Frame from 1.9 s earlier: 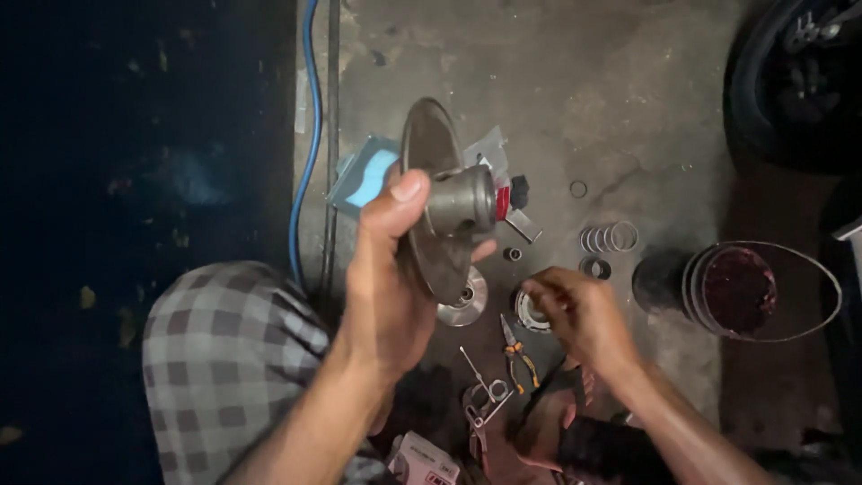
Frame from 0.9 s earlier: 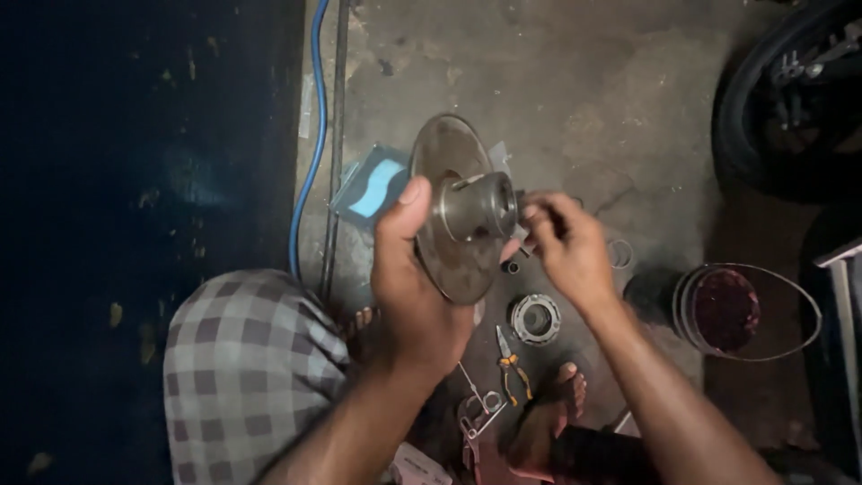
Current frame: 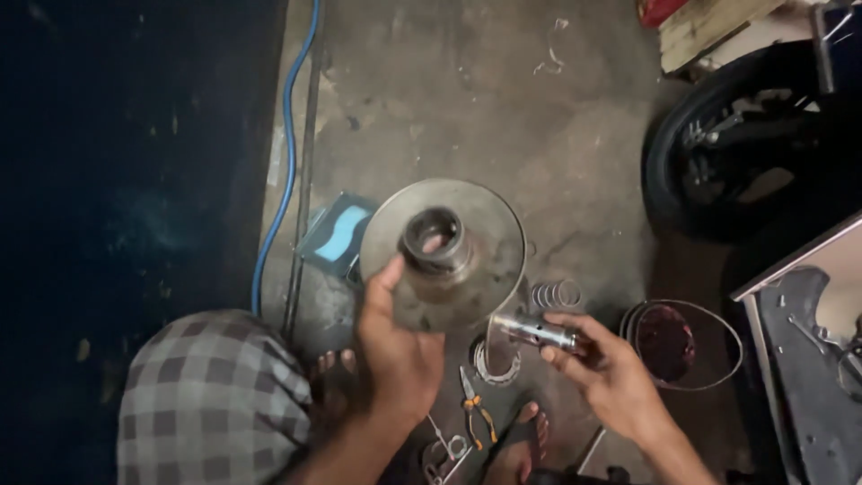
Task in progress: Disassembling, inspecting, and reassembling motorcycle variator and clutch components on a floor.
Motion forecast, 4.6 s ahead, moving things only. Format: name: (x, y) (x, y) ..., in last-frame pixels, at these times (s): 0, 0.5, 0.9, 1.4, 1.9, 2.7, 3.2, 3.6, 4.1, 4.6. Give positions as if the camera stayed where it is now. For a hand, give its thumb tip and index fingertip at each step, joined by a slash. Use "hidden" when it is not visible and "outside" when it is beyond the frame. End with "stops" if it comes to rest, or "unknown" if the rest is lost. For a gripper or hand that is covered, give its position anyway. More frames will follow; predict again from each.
metal pulley half with short slotted sleeve: (442, 253) (455, 247) (391, 248) (423, 233) (435, 253) (421, 216) (431, 225) (407, 212) (470, 246) (535, 329)
metal pulley half with long shiny shaft: (509, 333) (516, 376) (449, 413) (498, 407) (530, 402) (486, 355) (498, 352) (501, 346) (539, 427) (553, 439)
small dark piece of sandpaper: hidden hidden hidden hidden hidden (528, 403) (484, 360) (468, 362) (449, 364) (430, 366)
left hand: (385, 270)/(421, 249) (450, 314)/(426, 260) (412, 275)/(476, 305) (444, 270)/(493, 294) (462, 297)/(476, 295) (452, 262)/(463, 284) (460, 270)/(465, 279) (443, 258)/(460, 281) (483, 293)/(501, 304) (535, 384)/(549, 405)
right hand: (547, 362)/(543, 327) (566, 405)/(556, 360) (529, 436)/(522, 389) unknown

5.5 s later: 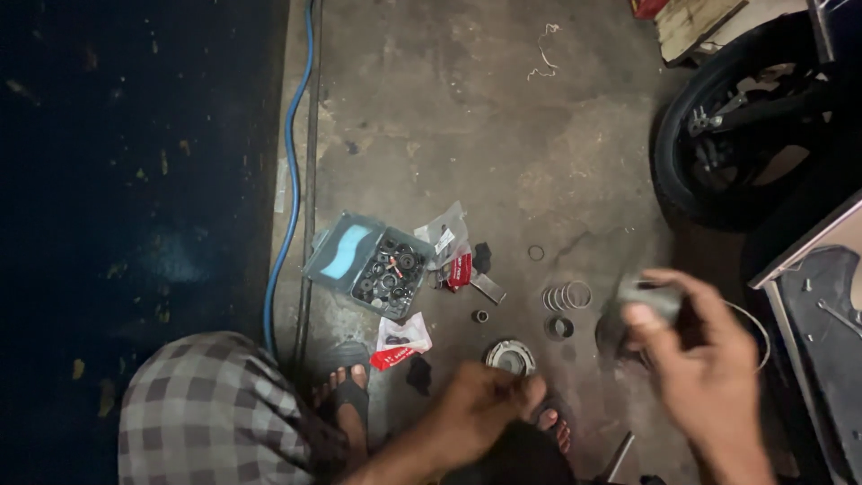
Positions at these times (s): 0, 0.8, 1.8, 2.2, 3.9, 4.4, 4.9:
metal pulley half with short slotted sleeve: (636, 313) hidden (565, 413) (589, 400) (599, 419) (538, 394) (522, 388)
metal pulley half with long shiny shaft: (519, 458) (469, 413) (476, 410) (505, 371) (523, 400) (487, 359) (479, 355)
left hand: (537, 389)/(529, 422) (436, 286)/(427, 343) (425, 306)/(457, 340) (498, 387)/(465, 288) (536, 476)/(540, 325) (500, 433)/(490, 292) (492, 396)/(484, 292)

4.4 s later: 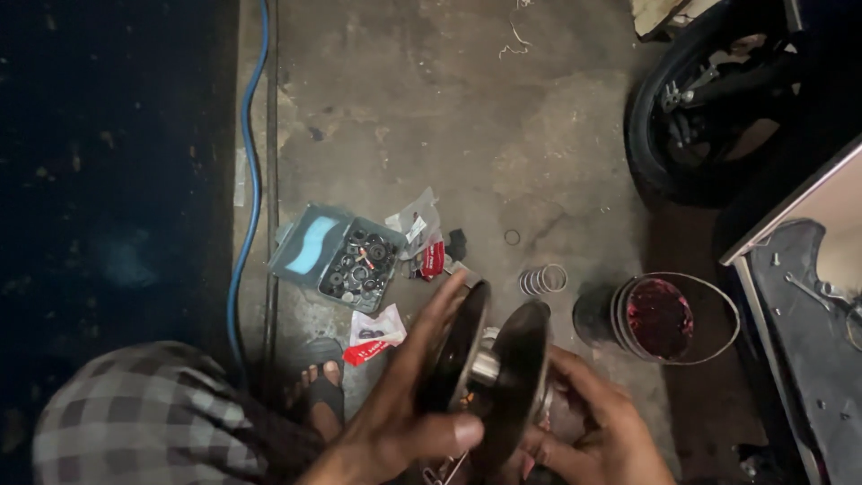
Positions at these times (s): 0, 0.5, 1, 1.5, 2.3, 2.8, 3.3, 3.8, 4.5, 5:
metal pulley half with short slotted sleeve: (519, 383) (499, 377) (499, 374) (505, 373) (509, 392) (498, 403) (532, 383) (455, 372) (423, 379) (423, 379)
metal pulley half with long shiny shaft: (461, 356) (453, 350) (451, 349) (454, 340) (431, 347) (414, 347) (300, 282) (297, 292) (265, 265) (316, 296)
small dark piece of sandpaper: (393, 366) (393, 366) (393, 366) (393, 366) (393, 366) (393, 366) (393, 366) (393, 366) (407, 355) (420, 345)
left hand: (475, 439)/(464, 280) (466, 397)/(458, 281) (466, 395)/(457, 280) (477, 338)/(454, 284) (462, 391)/(455, 273) (436, 405)/(446, 268) (317, 321)/(312, 205) (224, 285)/(292, 192) (178, 233)/(307, 223) (265, 261)/(326, 226)
right hand: (521, 433)/(536, 346) (514, 419)/(526, 343) (510, 419)/(521, 342) (527, 404)/(524, 343) (524, 420)/(528, 358) (516, 416)/(539, 353) (557, 398)/(570, 349) (464, 374)/(470, 348) (405, 364)/(404, 358) (429, 355)/(431, 343)

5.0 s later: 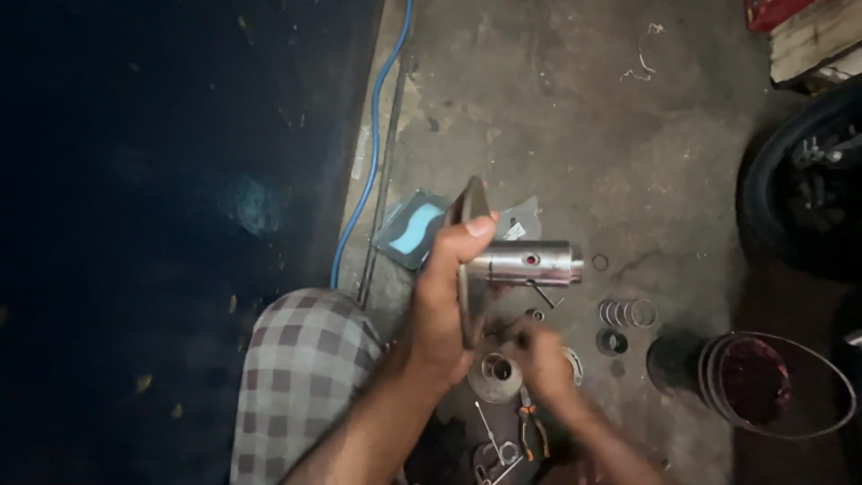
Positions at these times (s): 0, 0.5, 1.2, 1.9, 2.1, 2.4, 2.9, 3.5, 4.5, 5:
metal pulley half with long shiny shaft: (488, 263) (528, 308) (582, 304) (577, 306) (589, 331) (576, 309) (635, 364) (577, 321) (556, 309) (567, 317)
small dark piece of sandpaper: (501, 337) (564, 303) hidden hidden hidden hidden hidden hidden (600, 302) (600, 302)
left hand: (468, 223)/(495, 205) (551, 264)/(560, 274) (613, 325)/(566, 258) (617, 340)/(565, 255) (614, 395)/(591, 273) (613, 358)/(576, 254) outside/(654, 287) (621, 365)/(584, 254) (592, 333)/(555, 250) (605, 363)/(581, 265)
right hand: (505, 349)/(509, 337) (551, 360)/(550, 322) (583, 309)/(582, 305) (577, 358)/(573, 320) (591, 395)/(560, 355) (553, 379)/(552, 321) (621, 398)/(602, 345) (580, 389)/(580, 341) (560, 349)/(568, 314) (542, 316)/(538, 322)

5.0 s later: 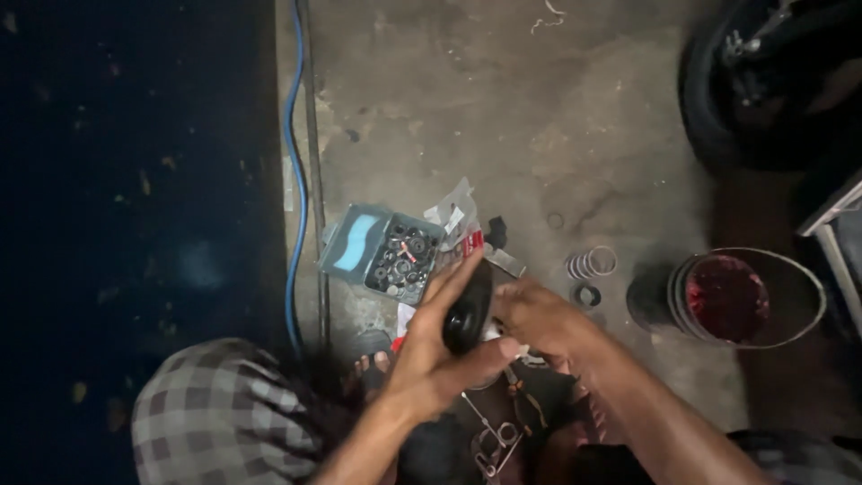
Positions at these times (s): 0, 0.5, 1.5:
metal pulley half with long shiny shaft: (469, 309) (458, 291) (479, 319)
left hand: (511, 349)/(478, 251) (481, 306)/(464, 244) (514, 356)/(485, 271)
right hand: (484, 306)/(485, 312) (488, 370)/(480, 332) (509, 368)/(486, 332)

